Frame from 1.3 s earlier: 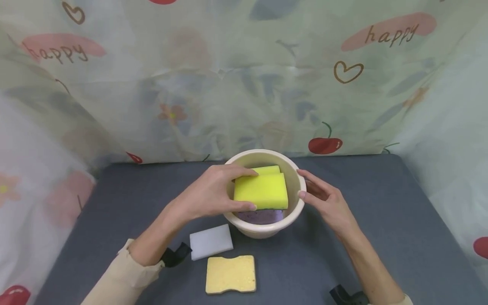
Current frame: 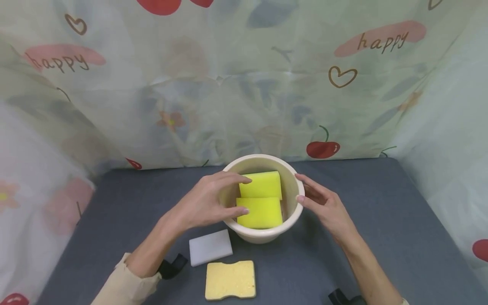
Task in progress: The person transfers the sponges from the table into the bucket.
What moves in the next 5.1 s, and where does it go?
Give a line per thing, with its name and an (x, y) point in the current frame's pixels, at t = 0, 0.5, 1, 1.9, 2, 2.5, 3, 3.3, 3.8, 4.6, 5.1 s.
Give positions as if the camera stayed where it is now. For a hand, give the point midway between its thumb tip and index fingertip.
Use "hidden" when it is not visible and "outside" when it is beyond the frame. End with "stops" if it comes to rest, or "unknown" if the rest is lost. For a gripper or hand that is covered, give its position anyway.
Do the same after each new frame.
white rectangular sponge: (210, 247) (210, 247) (210, 247) (210, 247) (210, 247) (210, 247) (212, 244) (212, 243) (209, 239) (197, 231) (183, 222)
left hand: (249, 196) (230, 195) (216, 203) (206, 234) (206, 236) (209, 242) (214, 242) (215, 241) (212, 237) (197, 230) (184, 219)

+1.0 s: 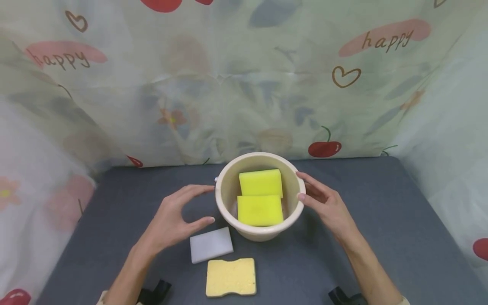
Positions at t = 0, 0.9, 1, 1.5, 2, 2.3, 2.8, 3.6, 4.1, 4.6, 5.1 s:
white rectangular sponge: (211, 245) (211, 245) (211, 245) (211, 245) (211, 243) (212, 243) (209, 238) (196, 231) (182, 222) (192, 211) (212, 207)
left hand: (216, 203) (206, 233) (206, 235) (209, 241) (214, 241) (215, 240) (212, 236) (197, 229) (184, 218) (191, 210) (208, 208)

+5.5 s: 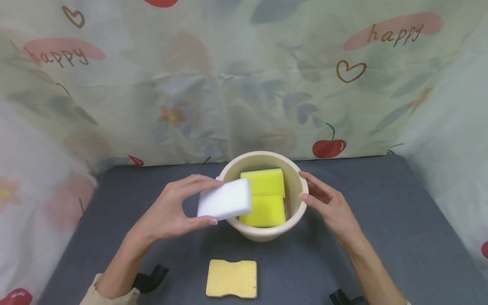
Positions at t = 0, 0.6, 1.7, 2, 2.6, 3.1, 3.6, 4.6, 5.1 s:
white rectangular sponge: (225, 200) (244, 192) (263, 193) (267, 195) (262, 209) stops
left hand: (221, 202) (239, 195) (260, 194) (262, 196) (262, 200) (257, 202) (240, 202) (216, 227) (223, 248)

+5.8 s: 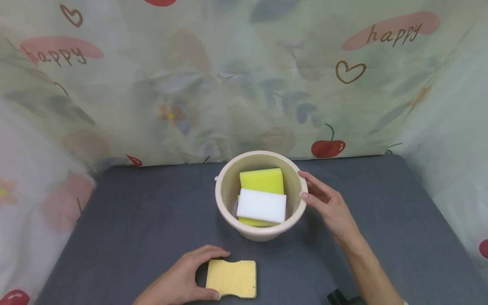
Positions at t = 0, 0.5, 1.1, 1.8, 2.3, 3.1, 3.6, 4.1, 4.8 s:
pale yellow contoured sponge: (231, 278) (231, 278) (231, 277) (230, 282) (228, 277) (233, 275) (237, 253) (242, 226) (249, 207)
left hand: (228, 267) (231, 276) (233, 273) (230, 273) (229, 270) (233, 265) (236, 244) (238, 221) (245, 204)

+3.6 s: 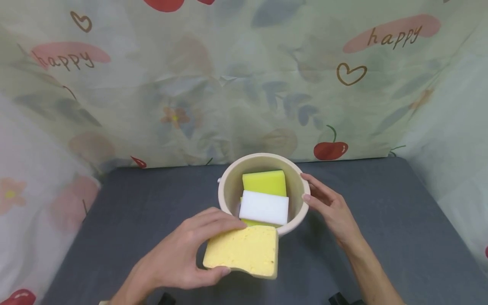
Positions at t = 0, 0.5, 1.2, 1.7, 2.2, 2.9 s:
pale yellow contoured sponge: (242, 251) (246, 225) (254, 206) (256, 194) (260, 181) (266, 180)
left hand: (240, 243) (242, 221) (248, 204) (250, 193) (255, 180) (259, 179)

